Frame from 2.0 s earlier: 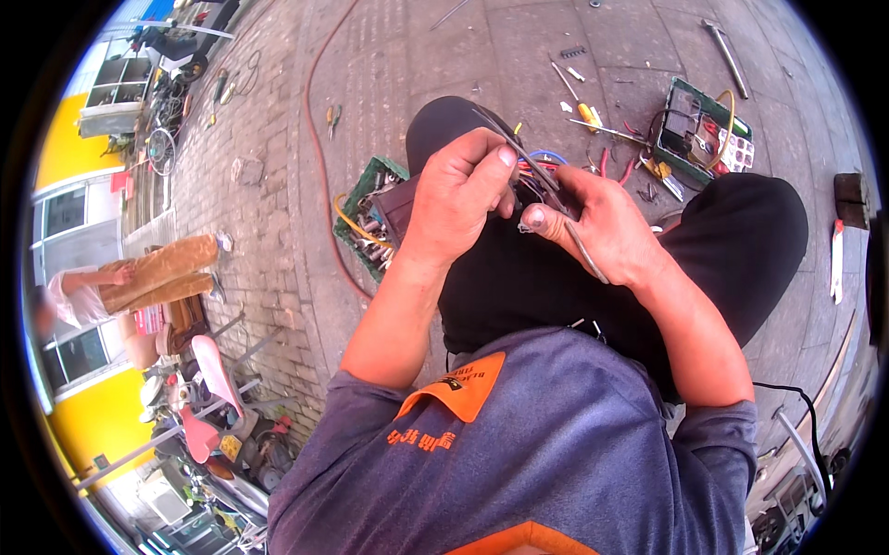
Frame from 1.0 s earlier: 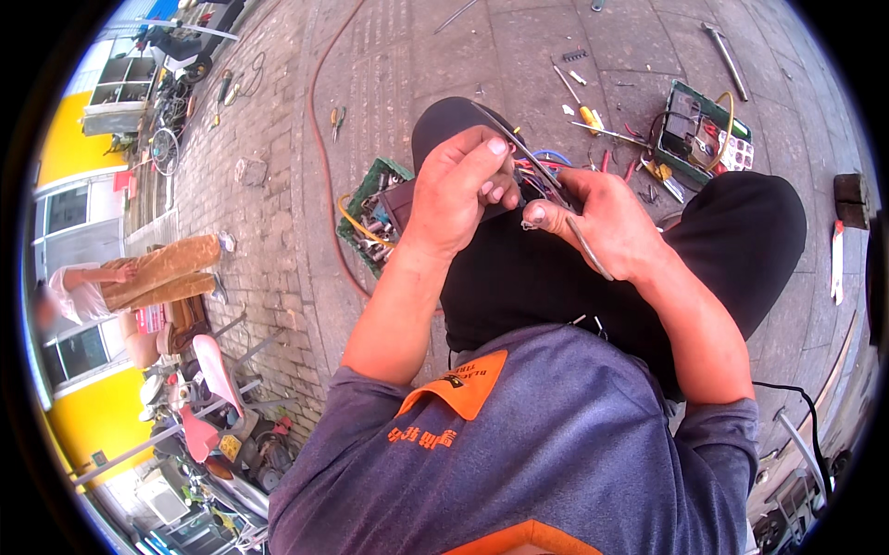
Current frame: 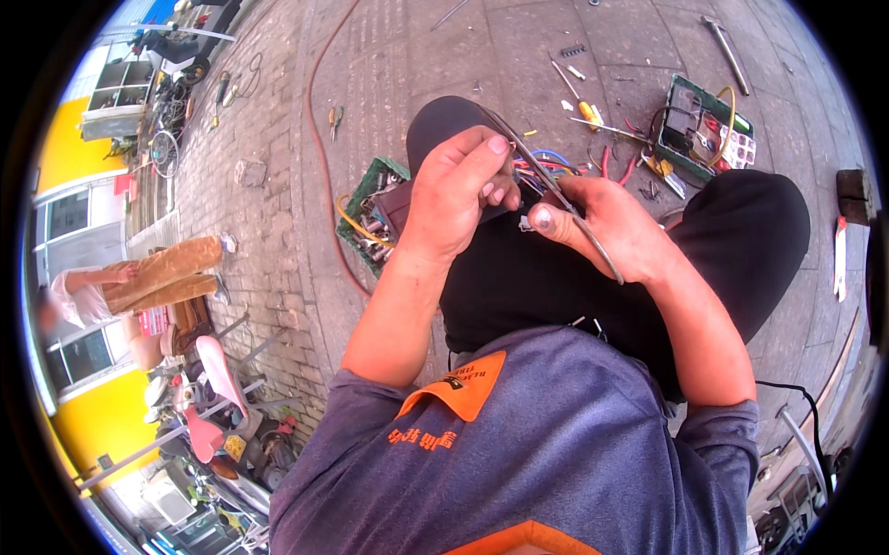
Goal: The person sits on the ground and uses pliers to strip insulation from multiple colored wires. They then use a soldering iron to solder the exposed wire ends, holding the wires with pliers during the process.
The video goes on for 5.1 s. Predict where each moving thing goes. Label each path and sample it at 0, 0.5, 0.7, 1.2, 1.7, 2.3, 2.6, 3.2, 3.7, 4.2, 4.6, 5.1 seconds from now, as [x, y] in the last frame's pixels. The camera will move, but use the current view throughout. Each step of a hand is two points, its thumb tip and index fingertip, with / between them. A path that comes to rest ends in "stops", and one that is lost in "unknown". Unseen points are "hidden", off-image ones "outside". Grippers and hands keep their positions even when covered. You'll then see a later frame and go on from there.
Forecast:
large metal scissors: [550, 183] [547, 182] [546, 182] [593, 133] [592, 133] [595, 130] [594, 137] [559, 171] [573, 195] [605, 133] [607, 139] [598, 139]
black controller box with colored wires: [525, 175] [525, 177] [525, 177] [533, 179] [546, 186] [544, 179] [541, 184] [540, 193] [538, 183] stops
left hand: [498, 134]/[501, 168] [497, 138]/[497, 170] [494, 138]/[495, 170] [514, 149]/[523, 163] [541, 181]/[537, 184] [525, 165]/[530, 170] [535, 170]/[532, 180] [532, 154]/[538, 170] [536, 154]/[538, 166] [526, 160]/[537, 165] stops
right hand: [525, 220]/[551, 217] [520, 222]/[543, 215] [519, 221]/[544, 216] [558, 167]/[561, 171] [562, 166]/[567, 177] [560, 164]/[558, 165] [556, 180]/[558, 164] [564, 176]/[569, 161] [562, 181]/[563, 157] [557, 167]/[563, 168] [552, 174]/[554, 172] [553, 177]/[558, 174]

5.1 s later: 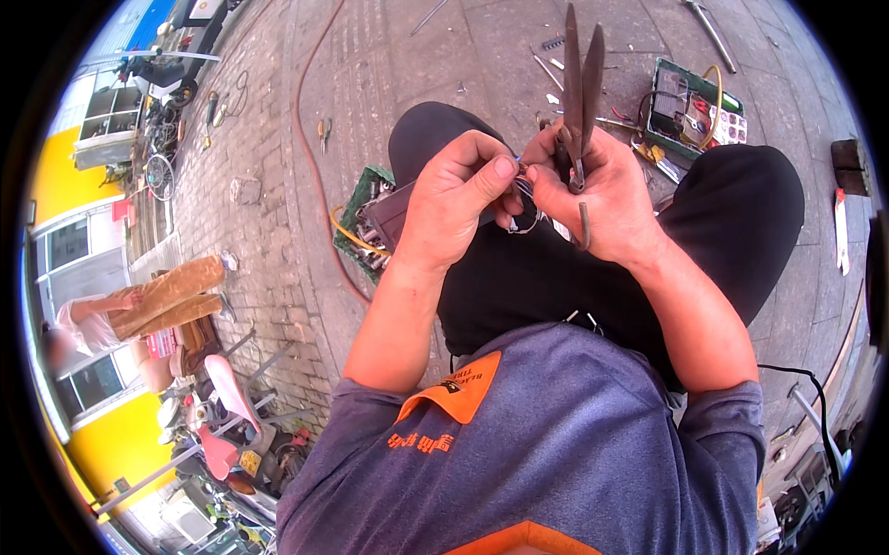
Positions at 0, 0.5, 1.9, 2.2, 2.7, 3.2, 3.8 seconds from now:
large metal scissors: [576, 132] [574, 126] [529, 147] [538, 138] [525, 145] [549, 129] [528, 149]
black controller box with colored wires: [520, 185] [512, 177] [489, 169] [488, 172] [488, 174] [496, 182] [493, 180]
left hand: [506, 155]/[510, 165] [486, 155]/[492, 169] [489, 194]/[487, 182] [488, 195]/[488, 191] [495, 202]/[488, 194] [477, 183]/[469, 174] [486, 182]/[482, 169]
right hand: [533, 175]/[538, 172] [536, 165]/[538, 165] [501, 187]/[508, 184] [503, 189]/[509, 189] [498, 190]/[504, 189] [515, 163]/[527, 172] [504, 179]/[520, 159]

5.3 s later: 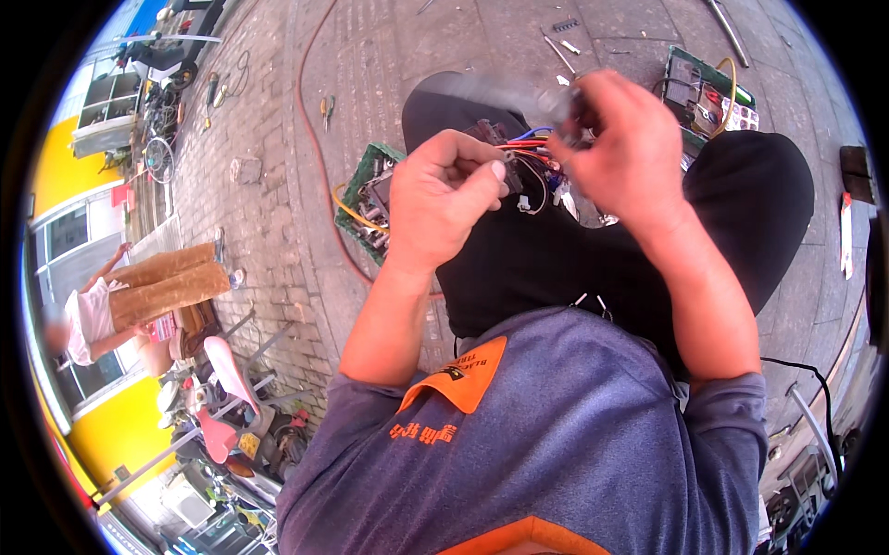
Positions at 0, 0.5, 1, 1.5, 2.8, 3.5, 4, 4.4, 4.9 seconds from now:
large metal scissors: [545, 104] [587, 91] [492, 173] [491, 149] [549, 134] [564, 125] [572, 96] [602, 92] [583, 108]
black controller box with colored wires: [517, 155] [516, 152] [504, 185] [492, 168] [509, 170] [519, 174] [518, 168] [512, 159] [473, 166]
left hand: [496, 165]/[496, 152] [486, 148]/[489, 136] [506, 166]/[504, 155] [493, 154]/[493, 150] [496, 160]/[497, 153] [501, 169]/[506, 172] [493, 150]/[503, 160] [430, 116]/[456, 122] [376, 93]/[404, 92]
right hand: [566, 125]/[584, 113] [570, 121]/[576, 109] [537, 169]/[537, 143] [520, 165]/[542, 131] [518, 168]/[519, 163] [521, 183]/[527, 174] [536, 143]/[542, 143] [578, 108]/[582, 102] [543, 151]/[542, 140]

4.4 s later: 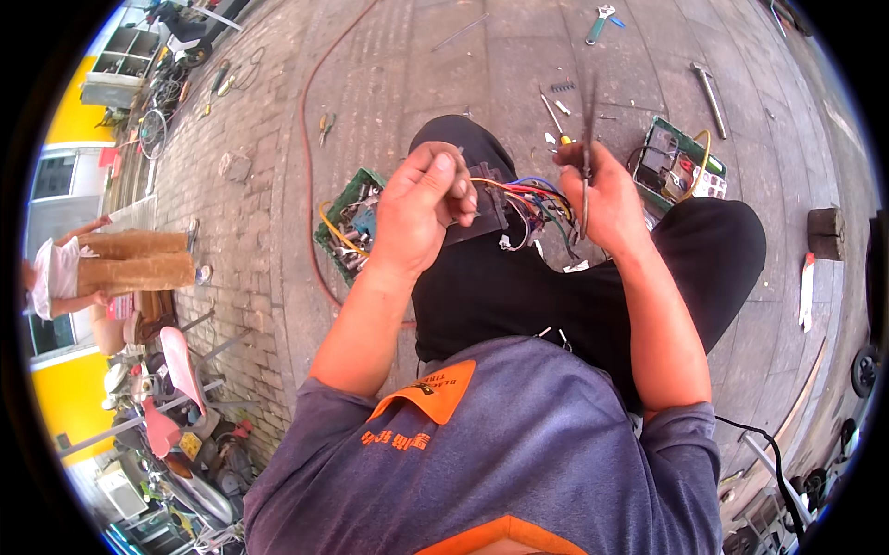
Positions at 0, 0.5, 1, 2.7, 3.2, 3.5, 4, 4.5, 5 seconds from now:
large metal scissors: [586, 155] [569, 167] [584, 158] hidden [542, 191] [542, 191] [542, 191] hidden hidden
black controller box with colored wires: [503, 201] [470, 202] [475, 198] [475, 178] [485, 134] [489, 119] [483, 176] [483, 189] [489, 191]
red-handled pliers: [587, 206] [587, 206] [587, 206] [587, 206] [587, 206] [583, 207] [612, 164] [569, 179] [567, 169]
left hand: [443, 153]/[461, 163] [405, 124]/[427, 128] [441, 131]/[463, 123] [451, 67]/[479, 78] [448, 74]/[477, 80] [456, 73]/[484, 88] [475, 79]/[502, 90] [494, 89]/[512, 97] [510, 95]/[522, 104]
right hand: [563, 166]/[567, 161] [529, 198]/[529, 190] [537, 194]/[548, 184] [589, 164]/[602, 161] [575, 220]/[577, 215] [591, 222]/[592, 222] [620, 176]/[629, 179] [582, 218]/[562, 203] [600, 220]/[561, 184]

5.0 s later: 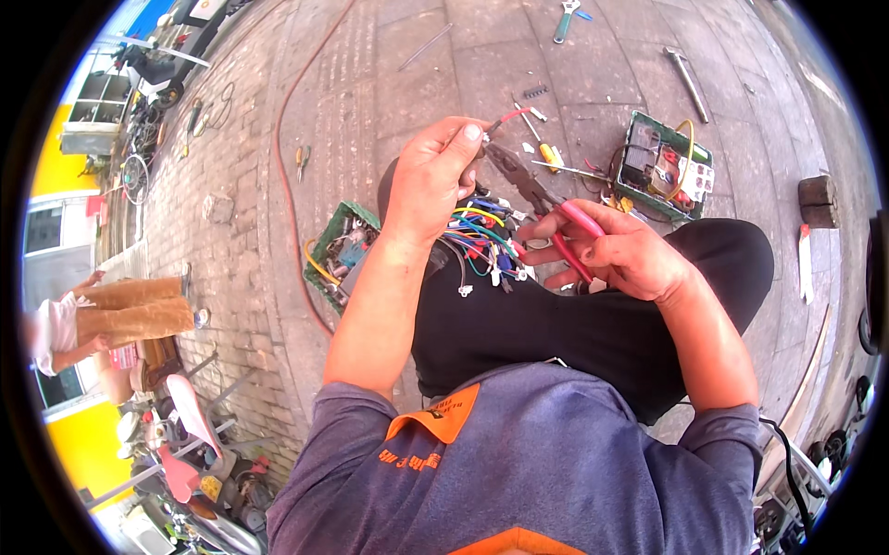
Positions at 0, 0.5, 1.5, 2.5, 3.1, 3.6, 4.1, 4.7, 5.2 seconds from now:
black controller box with colored wires: [465, 233] [471, 231] [476, 245] [483, 250] [482, 243] [483, 224] [476, 226] [462, 228] [460, 236]
red-handled pliers: [545, 205] [547, 207] [556, 216] [569, 213] [571, 186] [582, 195] [586, 166] [581, 122] [490, 127]
left hand: [475, 127]/[491, 132] [487, 130]/[498, 136] [502, 148]/[498, 167] [520, 148]/[514, 162] [499, 143]/[497, 145] [509, 134]/[518, 134] [485, 127]/[499, 123] [449, 124]/[469, 116] [475, 135]/[496, 130]
right hand: [584, 255]/[541, 217] [589, 246]/[549, 224] [588, 270]/[584, 262] [591, 265]/[591, 260] [577, 235]/[560, 219] [573, 245]/[566, 231] [576, 228]/[572, 215] [567, 166]/[566, 163] [481, 189]/[483, 145]

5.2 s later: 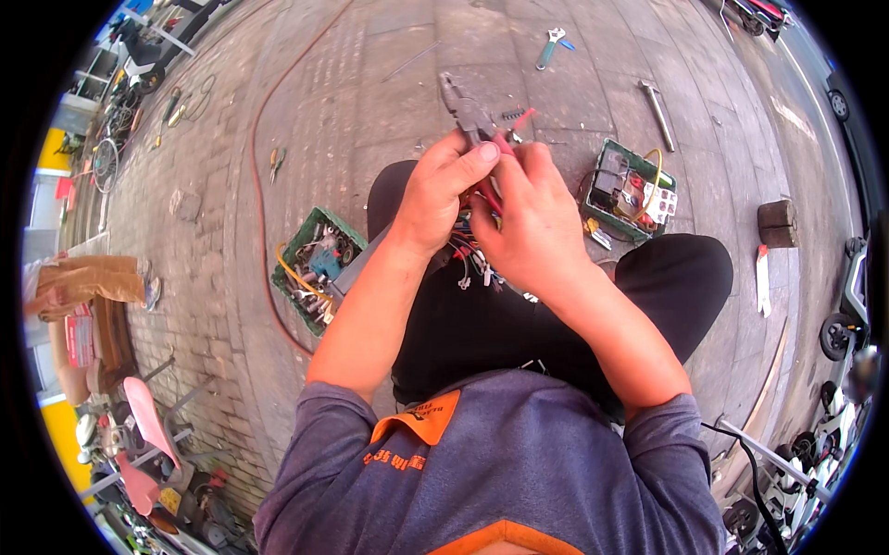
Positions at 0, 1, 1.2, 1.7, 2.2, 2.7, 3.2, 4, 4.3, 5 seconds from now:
black controller box with colored wires: [461, 239] [441, 237] [435, 241] [463, 239] [430, 246] [461, 232] [460, 215] [459, 226] [455, 233] [448, 238]
red-handled pliers: [486, 142] [313, 103] [315, 131] [433, 213] [456, 230] [419, 190] [402, 217] [417, 200] [420, 204] [409, 216]
long screwdriver with brown handle: [550, 192] [550, 192] [550, 192] [550, 192] [550, 192] [550, 192] [544, 191] [533, 134] [568, 89] [452, 210]
left hand: [486, 147]/[501, 145] [253, 85]/[309, 51] [266, 111]/[326, 98] [427, 248]/[426, 198] [457, 268]/[453, 215] [423, 232]/[434, 207] [416, 237]/[423, 227] [421, 226]/[437, 214] [419, 226]/[439, 210] [404, 224]/[436, 216]
right hand: [484, 197]/[491, 156] [500, 158]/[511, 155] [490, 161]/[505, 154] [481, 177]/[486, 175] [486, 180]/[498, 180] [533, 94]/[525, 100] [558, 205]/[559, 198] [572, 144]/[563, 128] [674, 114]/[697, 72] [789, 255]/[683, 277]

